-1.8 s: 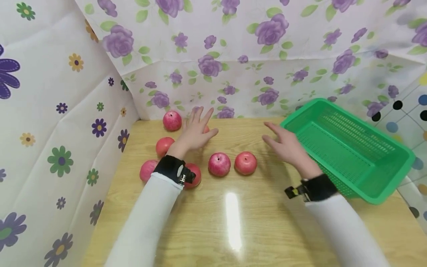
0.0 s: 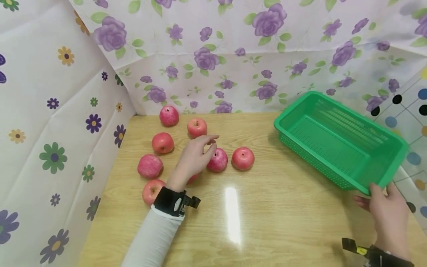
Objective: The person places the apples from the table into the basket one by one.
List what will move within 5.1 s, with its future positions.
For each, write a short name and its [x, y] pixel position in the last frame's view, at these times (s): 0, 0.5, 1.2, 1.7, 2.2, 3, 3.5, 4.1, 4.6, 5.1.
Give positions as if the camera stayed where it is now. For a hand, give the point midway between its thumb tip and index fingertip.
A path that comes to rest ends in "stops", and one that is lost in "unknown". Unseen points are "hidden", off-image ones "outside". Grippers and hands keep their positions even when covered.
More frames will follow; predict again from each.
green plastic basket: [339, 142] [328, 139] [306, 138] [305, 144] [303, 147] [303, 147] [305, 147] [302, 147] stops
red apple: [243, 159] [243, 159] [243, 159] [243, 159] [244, 160] [243, 157] [238, 150] [239, 141] [270, 147] [283, 154]
left hand: [215, 140] [219, 146] [231, 153] [243, 157] [244, 158] [242, 156] [237, 150] [240, 140] [269, 148] [284, 154]
right hand: [368, 178] [371, 172] [362, 149] [364, 156] [363, 158] [362, 158] [360, 159] [355, 163] stops

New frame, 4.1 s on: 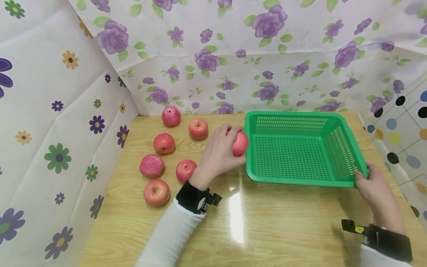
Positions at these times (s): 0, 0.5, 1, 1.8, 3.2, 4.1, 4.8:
green plastic basket: [303, 149] [301, 149] [300, 149] [294, 149] [287, 147] stops
red apple: [238, 143] [269, 149] [282, 156] [296, 158] [317, 165] [320, 169] [319, 169]
left hand: [240, 141] [269, 150] [284, 156] [295, 158] [315, 164] [321, 166] [314, 164]
right hand: [356, 166] [355, 166] [355, 165] [348, 164] [341, 162] stops

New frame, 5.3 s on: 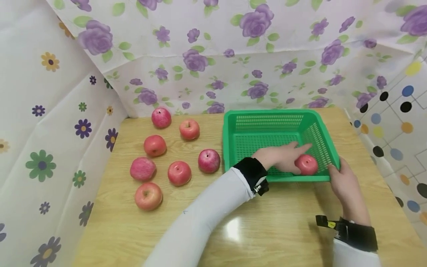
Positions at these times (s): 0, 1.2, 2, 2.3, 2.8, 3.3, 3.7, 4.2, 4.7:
dark pink streaked apple: [209, 161] [209, 161] [213, 159] [212, 159] [212, 157] [211, 151] [207, 142] [209, 140] [221, 134]
left hand: [301, 157] [216, 153] [216, 160] [215, 160] [215, 156] [213, 149] [210, 138] [211, 134] [224, 129]

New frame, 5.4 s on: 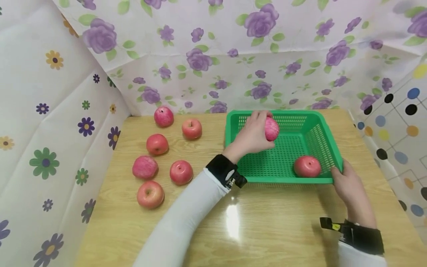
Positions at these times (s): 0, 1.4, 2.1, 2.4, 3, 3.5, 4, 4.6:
dark pink streaked apple: [270, 129] [290, 136] [302, 140] stops
left hand: [268, 130] [287, 135] [299, 137] stops

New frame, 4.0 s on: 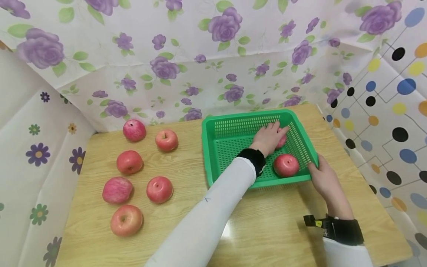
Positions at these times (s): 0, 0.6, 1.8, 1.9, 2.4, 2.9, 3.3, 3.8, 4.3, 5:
left hand: [277, 136] [275, 137] [262, 139] [259, 139] [251, 144] [218, 145] [179, 153] [163, 169] [165, 177] [166, 184]

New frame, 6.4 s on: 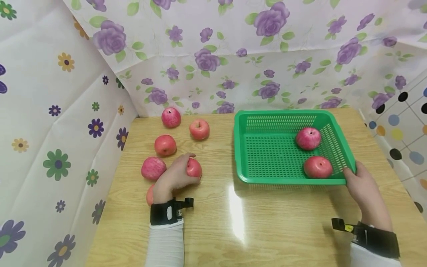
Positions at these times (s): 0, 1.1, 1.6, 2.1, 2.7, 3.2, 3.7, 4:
red apple: [192, 168] [195, 152] [220, 149] [232, 151] [265, 147] [287, 145] [293, 151] [297, 151]
left hand: [196, 166] [198, 148] [223, 144] [234, 148] [264, 146] [287, 148] [289, 155] [292, 154]

